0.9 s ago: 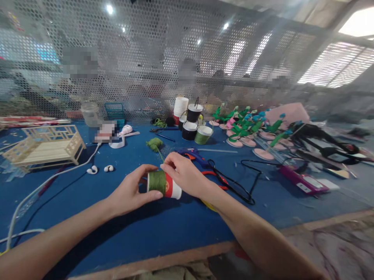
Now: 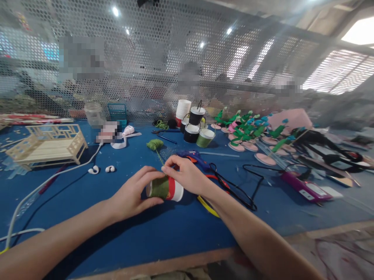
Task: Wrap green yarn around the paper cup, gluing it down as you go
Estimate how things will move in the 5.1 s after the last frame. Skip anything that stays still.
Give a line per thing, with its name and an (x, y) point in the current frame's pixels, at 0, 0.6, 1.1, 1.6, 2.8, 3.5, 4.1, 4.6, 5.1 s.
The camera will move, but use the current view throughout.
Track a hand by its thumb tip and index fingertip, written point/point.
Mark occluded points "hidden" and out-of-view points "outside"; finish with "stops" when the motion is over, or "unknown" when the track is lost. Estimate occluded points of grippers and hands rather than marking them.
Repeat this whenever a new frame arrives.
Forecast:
paper cup wrapped in green yarn: (165, 188) (163, 189) (161, 186) (165, 185) (166, 190) (161, 177) (156, 172) stops
green yarn bundle: (155, 145) (147, 143) (156, 120) (162, 124) stops
left hand: (162, 198)/(165, 177) (158, 199)/(166, 180) (158, 197)/(165, 177) (160, 196)/(167, 176) (163, 201)/(166, 178) (156, 185)/(159, 168) (153, 181)/(155, 164) (149, 179)/(156, 168) (149, 180)/(157, 168)
right hand: (162, 168)/(166, 172) (145, 136)/(143, 139) (144, 126)/(150, 135) (165, 160)/(163, 177) (148, 163)/(153, 168) (196, 162)/(195, 161) (186, 164)/(186, 168) (185, 170)/(195, 179) (185, 171)/(197, 177)

